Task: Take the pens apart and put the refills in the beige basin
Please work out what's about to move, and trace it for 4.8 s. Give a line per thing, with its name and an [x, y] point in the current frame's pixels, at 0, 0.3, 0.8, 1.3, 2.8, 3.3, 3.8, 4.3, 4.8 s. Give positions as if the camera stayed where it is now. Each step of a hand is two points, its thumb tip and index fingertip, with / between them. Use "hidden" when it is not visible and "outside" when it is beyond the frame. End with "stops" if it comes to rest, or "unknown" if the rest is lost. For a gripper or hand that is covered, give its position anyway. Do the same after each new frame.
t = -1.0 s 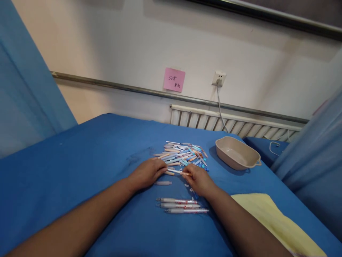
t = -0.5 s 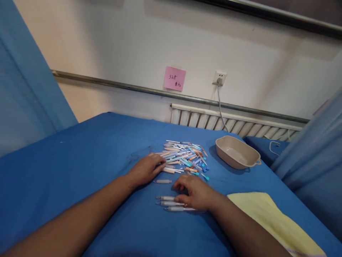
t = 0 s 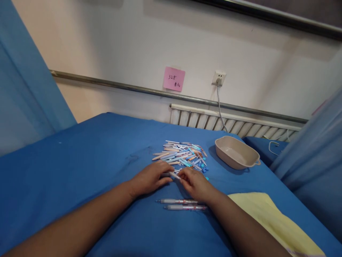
translucent pen with pink print: [179, 201] [179, 201] [179, 201] [179, 201] [179, 201] [176, 200] [179, 179] [179, 176] [179, 172]
left hand: [172, 178]/[174, 173] [173, 175]/[173, 177] [172, 176]/[176, 165] [164, 164]/[167, 161] [164, 164]/[166, 159] [166, 166]/[170, 164] [170, 172]/[174, 167] [173, 175]/[176, 167] [170, 174]/[173, 169]
right hand: [182, 181]/[178, 178] [179, 179]/[179, 181] [180, 179]/[180, 179] [186, 174]/[185, 174] [184, 197]/[180, 190] [183, 200]/[179, 193] [184, 184]/[181, 183] [181, 178]/[178, 178] [184, 175]/[182, 175]

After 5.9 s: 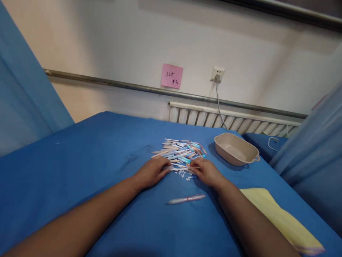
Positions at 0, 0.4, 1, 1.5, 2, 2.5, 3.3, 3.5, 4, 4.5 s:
translucent pen with pink print: [185, 199] [185, 199] [179, 174] [178, 176] [179, 174] [179, 173] [178, 166] [179, 166] hidden hidden
left hand: [171, 170]/[171, 169] [169, 169]/[169, 167] [170, 173]/[172, 164] [173, 177]/[175, 169] [171, 175]/[176, 167] [171, 173]/[176, 169] [164, 166]/[169, 161] [160, 161]/[163, 156] [159, 156]/[160, 152] [167, 167]/[172, 164]
right hand: [191, 168]/[190, 168] [186, 183]/[185, 176] [185, 179]/[185, 180] [181, 179]/[181, 179] [182, 176]/[181, 176] [181, 176]/[181, 177] [187, 172]/[186, 171] [189, 170]/[189, 169] [188, 169]/[187, 168] [188, 168]/[187, 166]

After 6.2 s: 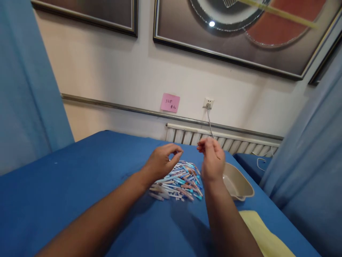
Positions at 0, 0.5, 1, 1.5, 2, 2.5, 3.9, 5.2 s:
left hand: [181, 155]/[184, 156] [142, 147]/[159, 164] [145, 129]/[154, 151] [151, 131]/[159, 154] [163, 135]/[164, 154] [164, 144]/[161, 153] [150, 183]/[152, 181] [158, 191]/[157, 186]
right hand: [211, 140]/[202, 144] [261, 158]/[225, 168] [241, 144]/[217, 158] [237, 143]/[214, 158] [224, 142]/[208, 158] [189, 148]/[188, 161] [181, 196]/[178, 194] [175, 197]/[172, 198]

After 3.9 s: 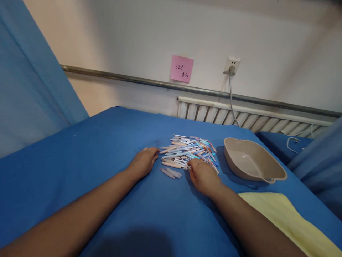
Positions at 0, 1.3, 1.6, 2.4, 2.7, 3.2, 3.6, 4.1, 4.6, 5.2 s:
translucent pen grip section: [174, 172] [174, 172] [174, 172] [174, 172] [174, 172] [174, 172] [171, 173] [165, 162] [163, 161] [165, 158]
left hand: [159, 156]/[161, 154] [168, 164]/[166, 159] [168, 164]/[166, 159] [171, 169]/[169, 164] [172, 174]/[172, 164] [164, 171]/[165, 172] [168, 175]/[169, 172] [164, 163]/[165, 164] [164, 162]/[165, 160] [163, 156]/[161, 159]
right hand: [193, 170]/[189, 167] [186, 171]/[183, 171] [187, 170]/[183, 171] [182, 178]/[176, 169] [180, 182]/[172, 166] [185, 174]/[178, 164] [185, 173]/[178, 163] [186, 171]/[179, 162] [185, 173]/[179, 164] [184, 176]/[177, 168]

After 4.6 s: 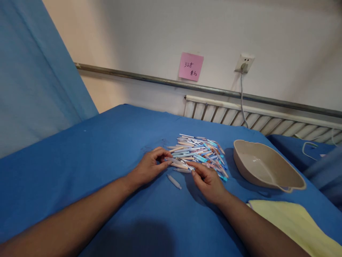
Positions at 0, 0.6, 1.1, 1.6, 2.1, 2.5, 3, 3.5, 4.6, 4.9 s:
white pen refill: [188, 166] [186, 169] [186, 170] [189, 177] [192, 181] [197, 187] [187, 155] [184, 152] [188, 160] [187, 163]
translucent pen grip section: [171, 160] [173, 157] [174, 159] [184, 175] [185, 178] [183, 184] [178, 160] [175, 158] [178, 164] [177, 165]
left hand: [172, 162]/[173, 159] [171, 155]/[168, 158] [172, 157]/[170, 160] [185, 178]/[182, 174] [189, 183]/[185, 180] [188, 193]/[188, 187] [178, 162]/[179, 164] [176, 160]/[178, 161] [181, 166]/[179, 165] [182, 168]/[180, 166]
right hand: [193, 174]/[186, 164] [192, 177]/[184, 168] [192, 178]/[183, 169] [194, 170]/[190, 175] [194, 170]/[187, 176] [209, 162]/[191, 165] [218, 158]/[216, 161] [208, 167]/[205, 165] [211, 163]/[205, 159] [211, 164]/[206, 161]

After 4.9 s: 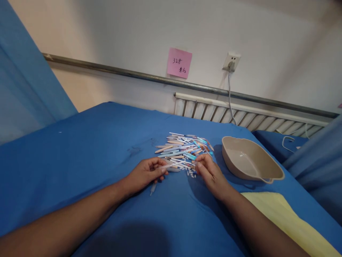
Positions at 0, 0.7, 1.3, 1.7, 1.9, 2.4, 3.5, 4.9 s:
translucent pen grip section: [165, 167] [166, 170] [167, 176] [167, 176] [167, 177] [167, 177] [172, 175] [172, 175]
pink-printed pen barrel: [196, 163] [191, 167] [182, 179] [184, 180] [184, 180] [181, 179] [183, 178] [187, 179]
left hand: [170, 169]/[168, 167] [169, 173]/[170, 171] [172, 180]/[175, 179] [172, 181]/[174, 180] [172, 182]/[174, 181] [172, 181]/[175, 181] [171, 173]/[172, 176] [171, 181]/[176, 172]
right hand: [199, 163]/[195, 161] [194, 170]/[189, 168] [185, 183]/[178, 179] [185, 183]/[184, 181] stops

